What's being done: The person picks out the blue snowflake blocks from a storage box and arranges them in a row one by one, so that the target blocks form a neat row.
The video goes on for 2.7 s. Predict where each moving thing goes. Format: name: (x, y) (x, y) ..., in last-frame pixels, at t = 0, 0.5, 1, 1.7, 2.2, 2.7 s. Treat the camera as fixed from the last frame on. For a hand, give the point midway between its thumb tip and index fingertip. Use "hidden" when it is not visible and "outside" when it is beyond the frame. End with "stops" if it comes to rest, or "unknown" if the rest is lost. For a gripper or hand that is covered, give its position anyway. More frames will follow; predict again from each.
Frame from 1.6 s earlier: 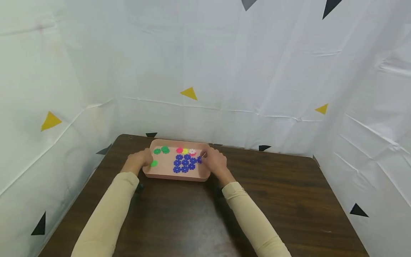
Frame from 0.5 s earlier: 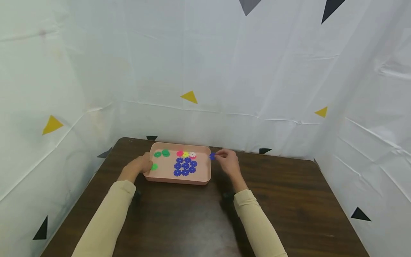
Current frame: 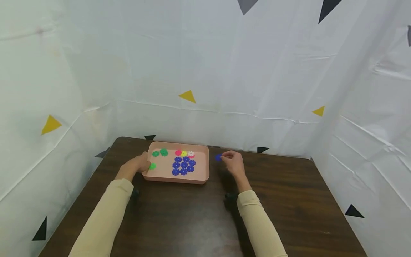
right hand: (222, 155) (222, 160) (222, 160) (223, 160) (216, 151) (201, 154)

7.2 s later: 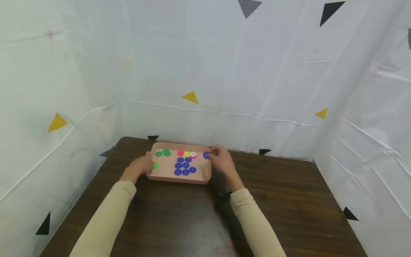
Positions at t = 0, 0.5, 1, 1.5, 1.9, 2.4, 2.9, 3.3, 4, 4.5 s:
blue snowflake block: (206, 155) (217, 155) (225, 159) (227, 163) (227, 165) stops
right hand: (210, 153) (221, 153) (230, 157) (231, 160) (231, 162) (231, 162) (230, 160) (221, 154) (199, 160) (195, 165)

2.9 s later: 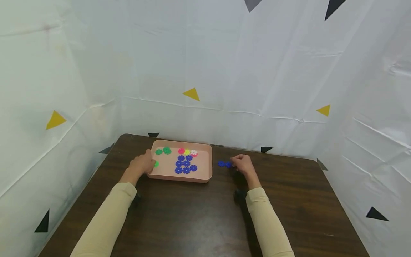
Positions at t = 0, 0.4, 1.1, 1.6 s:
right hand: (232, 159) (222, 152) (200, 158) (195, 163)

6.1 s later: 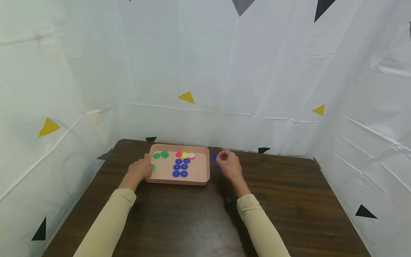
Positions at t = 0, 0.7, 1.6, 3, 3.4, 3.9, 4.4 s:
blue snowflake block: (215, 158) (225, 160) (235, 165) stops
right hand: (218, 156) (228, 157) (238, 163) (238, 162) (229, 156) (212, 156) (194, 162)

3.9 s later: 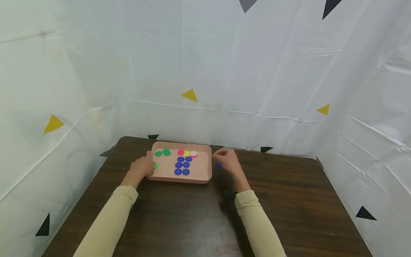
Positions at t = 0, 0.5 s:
right hand: (215, 154) (196, 160)

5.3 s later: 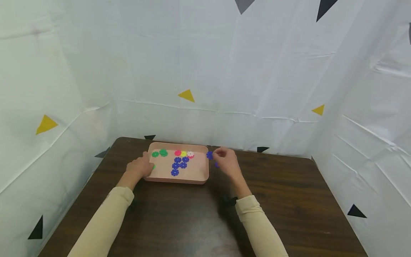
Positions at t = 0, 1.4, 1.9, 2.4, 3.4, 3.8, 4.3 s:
blue snowflake block: (210, 155) (240, 161) (241, 166) stops
right hand: (214, 153) (243, 159) (244, 164) (243, 164) (242, 161) (231, 156) (211, 153)

